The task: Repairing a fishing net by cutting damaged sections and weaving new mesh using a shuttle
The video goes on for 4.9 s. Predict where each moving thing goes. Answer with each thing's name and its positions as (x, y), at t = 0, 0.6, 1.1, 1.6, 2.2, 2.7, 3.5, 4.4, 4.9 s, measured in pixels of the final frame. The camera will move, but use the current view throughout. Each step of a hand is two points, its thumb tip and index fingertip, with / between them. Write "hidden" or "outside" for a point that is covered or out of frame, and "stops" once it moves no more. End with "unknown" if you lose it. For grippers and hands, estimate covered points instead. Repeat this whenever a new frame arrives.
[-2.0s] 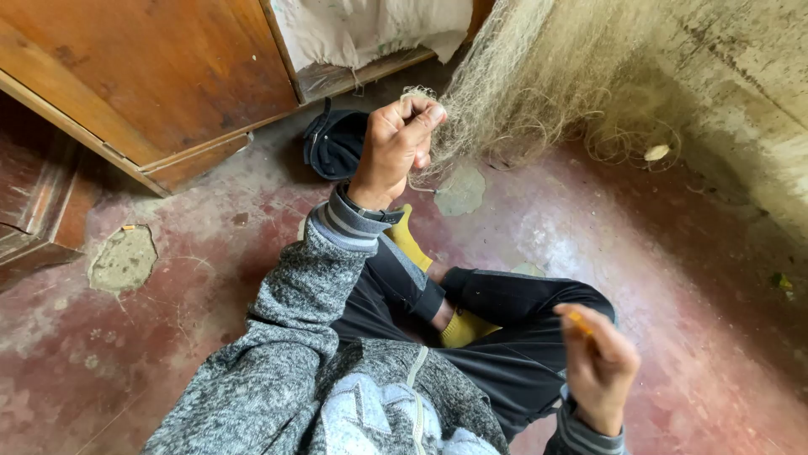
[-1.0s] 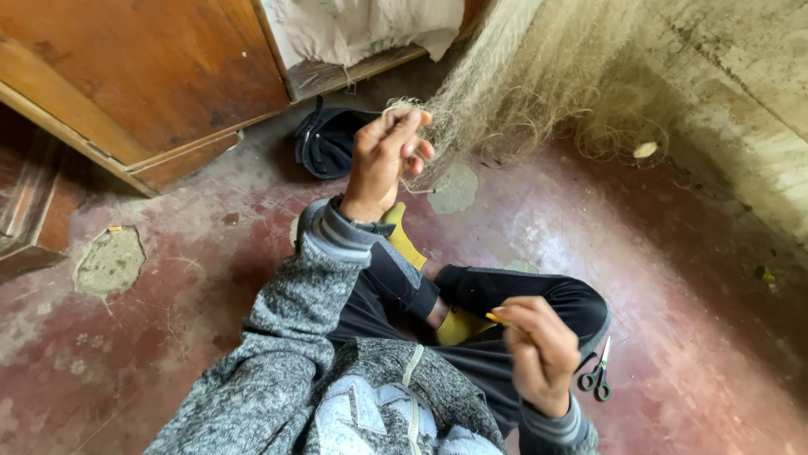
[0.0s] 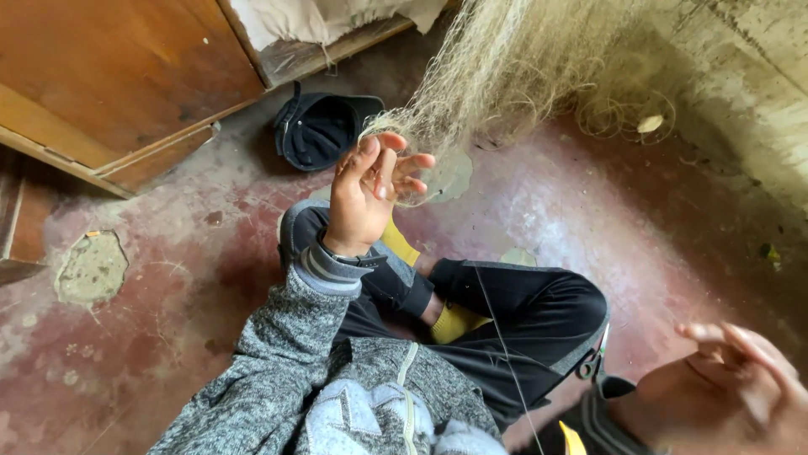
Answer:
pale mesh fishing net: (518, 66) (527, 55) (514, 60) (504, 66) (498, 68) (493, 65) (507, 71) (501, 69) (501, 66)
black and green scissors: (596, 358) (639, 285) (664, 244) (437, 177) (436, 170) (432, 168) (449, 184) (430, 168) (437, 170)
left hand: (373, 141)/(403, 142) (395, 132)/(416, 137) (381, 133)/(405, 135) (373, 138)/(395, 136) (368, 143)/(388, 140) (368, 146)/(387, 143) (379, 151)/(398, 149) (378, 144)/(394, 145) (373, 143)/(390, 142)
right hand: (738, 371)/(716, 347) (594, 369)/(596, 369) (643, 257)/(647, 240) (436, 207)/(443, 168) (447, 201)/(443, 160) (445, 197)/(440, 161) (458, 212)/(457, 173) (442, 194)/(438, 157) (449, 199)/(446, 161)

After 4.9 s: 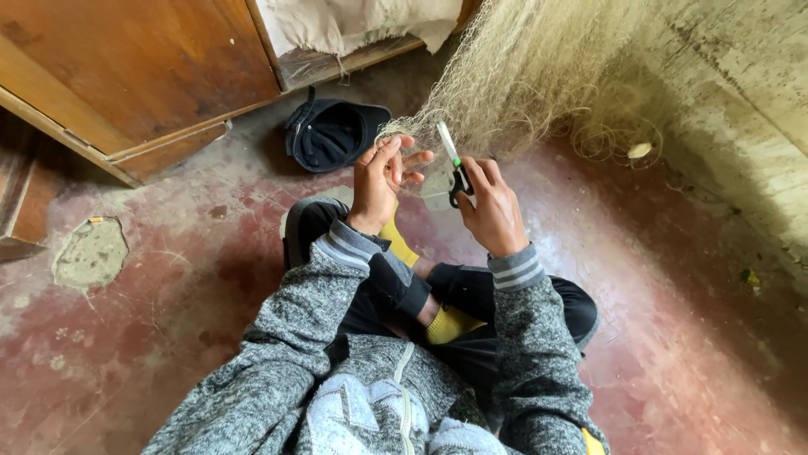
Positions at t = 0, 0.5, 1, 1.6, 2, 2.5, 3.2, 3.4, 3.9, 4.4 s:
pale mesh fishing net: (515, 76) (520, 79) (520, 87) (578, 104) (551, 102) (548, 96) (515, 81) (529, 74) (528, 67) (504, 97)
yellow-orange netting shuttle: (592, 444) (592, 444) (592, 444) (651, 316) (493, 253) (472, 233) (506, 269) (520, 263) (537, 246) (472, 241)
black and green scissors: (454, 164) (632, 291) (591, 352) stops
left hand: (394, 139)/(409, 140) (388, 132)/(409, 131) (387, 143)/(416, 147) (451, 154)/(478, 157) (430, 151)/(452, 138) (424, 152)/(451, 137) (387, 151)/(408, 141) (385, 137)/(402, 128) (366, 123)/(388, 117) (440, 186)/(443, 177)
right hand: (460, 197)/(460, 161) (607, 300)/(625, 290) (601, 332)/(609, 334) (656, 308)/(643, 288) (488, 251)/(472, 273) (463, 232)/(445, 217) (532, 256)/(507, 244) (548, 255)/(527, 243) (557, 240)/(548, 228) (502, 233)/(471, 220)

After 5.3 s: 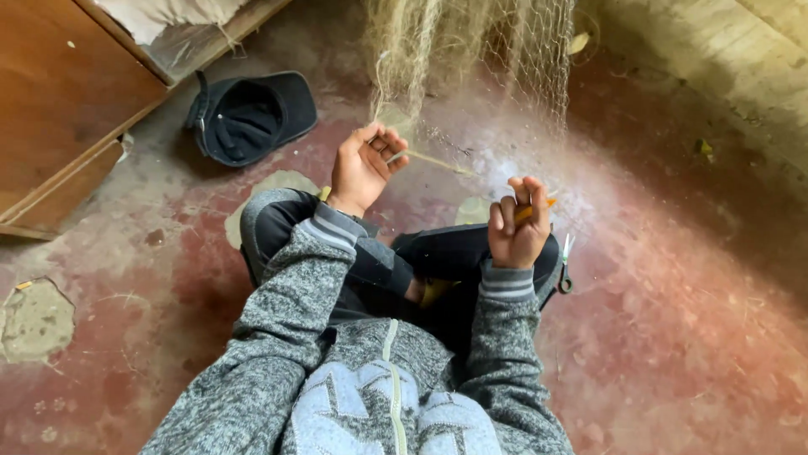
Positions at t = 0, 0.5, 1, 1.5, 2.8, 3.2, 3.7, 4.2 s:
pale mesh fishing net: (467, 63) (468, 35) (449, 36) (434, 46) (444, 45) (439, 42) (448, 41) (451, 53)
yellow-orange netting shuttle: (532, 210) (552, 146) (507, 148) (485, 155) (507, 159) (502, 158) (516, 160) (529, 164)
left hand: (374, 126)/(383, 135) (388, 119)/(389, 130) (367, 117)/(375, 130) (375, 125)/(380, 126) (345, 144)/(348, 150) (342, 147)/(346, 152) (339, 147)/(344, 151) (334, 146)/(343, 151)
right hand: (542, 196)/(530, 184) (569, 129)/(555, 119) (504, 133)/(492, 119) (456, 159)/(448, 154) (478, 163)/(476, 158) (474, 162)/(471, 153) (513, 140)/(508, 127) (531, 141)/(523, 130)

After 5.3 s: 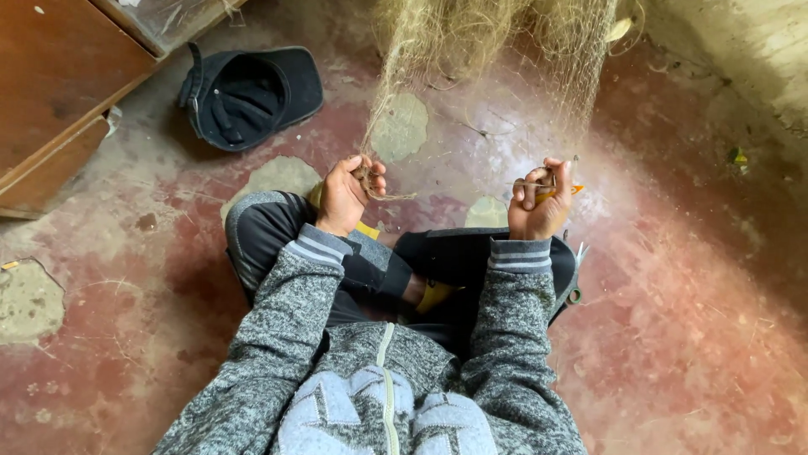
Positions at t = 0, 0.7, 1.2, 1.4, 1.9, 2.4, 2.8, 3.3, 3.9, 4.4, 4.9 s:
pale mesh fishing net: (490, 57) (487, 61) (492, 57) (489, 53) (470, 54) (490, 74) (509, 73) (491, 65) (501, 52) (433, 39) (440, 35)
yellow-orange netting shuttle: (558, 193) (561, 191) (562, 190) (561, 185) (483, 213) (509, 250) (521, 270) (542, 251) (610, 220) (549, 197) (444, 164)
left hand: (357, 160)/(367, 164) (360, 158)/(371, 165) (367, 163)/(374, 168) (374, 164)/(380, 168) (431, 174)/(432, 165) (449, 138)/(469, 136) (466, 96)/(475, 115) (396, 95)/(403, 98) (330, 98)/(339, 105) (333, 104)/(341, 113) (338, 110)/(345, 119)
right hand: (570, 166)/(551, 161) (571, 167)/(550, 163) (565, 165)/(544, 161) (557, 162)/(539, 158) (502, 187)/(461, 193) (516, 226)/(481, 223) (531, 251)/(493, 265) (560, 228)/(533, 215) (620, 190)/(604, 178) (539, 177)/(528, 169) (432, 138)/(421, 135)

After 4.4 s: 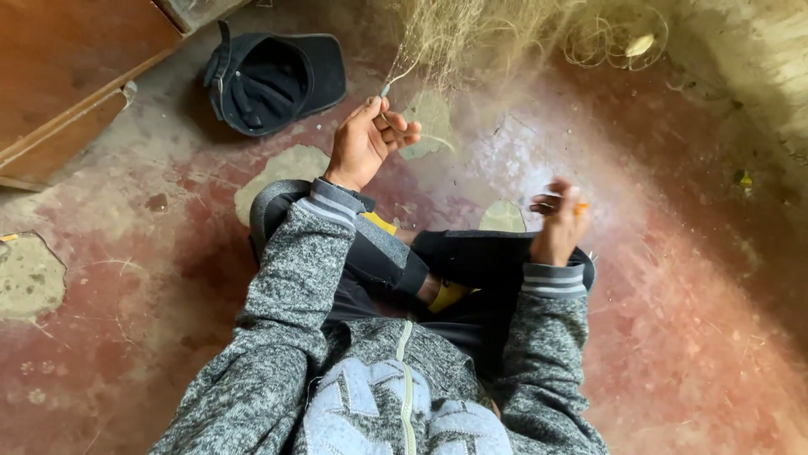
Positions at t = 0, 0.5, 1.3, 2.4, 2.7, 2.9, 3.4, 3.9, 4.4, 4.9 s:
pale mesh fishing net: (486, 44) (492, 40) (493, 51) (505, 62) (502, 59) (504, 62) (506, 46) (516, 43) (507, 24) (510, 9)
yellow-orange netting shuttle: (577, 209) (481, 168) (544, 161) (469, 256) (465, 260) (457, 263) (455, 256) (509, 148) (501, 150) (520, 161)
left hand: (377, 100)/(384, 110) (380, 106)/(387, 116) (366, 100)/(374, 109) (382, 95)/(414, 98) (418, 117)/(425, 115) (397, 108)/(405, 122) (416, 120)/(429, 117) (414, 134)/(426, 142) (383, 117)/(386, 135) (402, 107)/(407, 91)
right hand: (569, 188)/(557, 179) (471, 142)/(460, 138) (540, 161)/(535, 163) (474, 240)/(461, 233) (466, 242)/(456, 240) (462, 244)/(451, 242) (458, 246)/(443, 243) (499, 147)/(489, 124) (491, 134)/(486, 134) (511, 145)/(509, 143)

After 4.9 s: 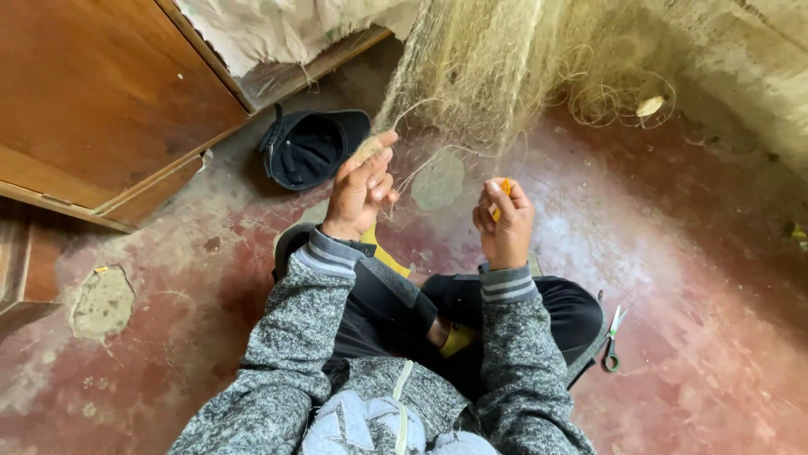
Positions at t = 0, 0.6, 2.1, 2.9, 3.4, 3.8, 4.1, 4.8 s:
pale mesh fishing net: (473, 76) (474, 76) (500, 77) (489, 77) (488, 74) (488, 75) (493, 68) (492, 78)
yellow-orange netting shuttle: (501, 198) (529, 199) (559, 223) (553, 227) stops
left hand: (388, 152)/(395, 141) (375, 150)/(383, 154) (366, 181)/(369, 195) (351, 188)/(367, 208) (342, 196)/(373, 214) (357, 198)/(382, 214) (387, 201)/(397, 216) (367, 196)/(381, 214)
right hand: (491, 184)/(490, 183) (529, 179)/(527, 179) (565, 202)/(562, 201) (557, 205)/(555, 204) (552, 203)/(549, 202) stops

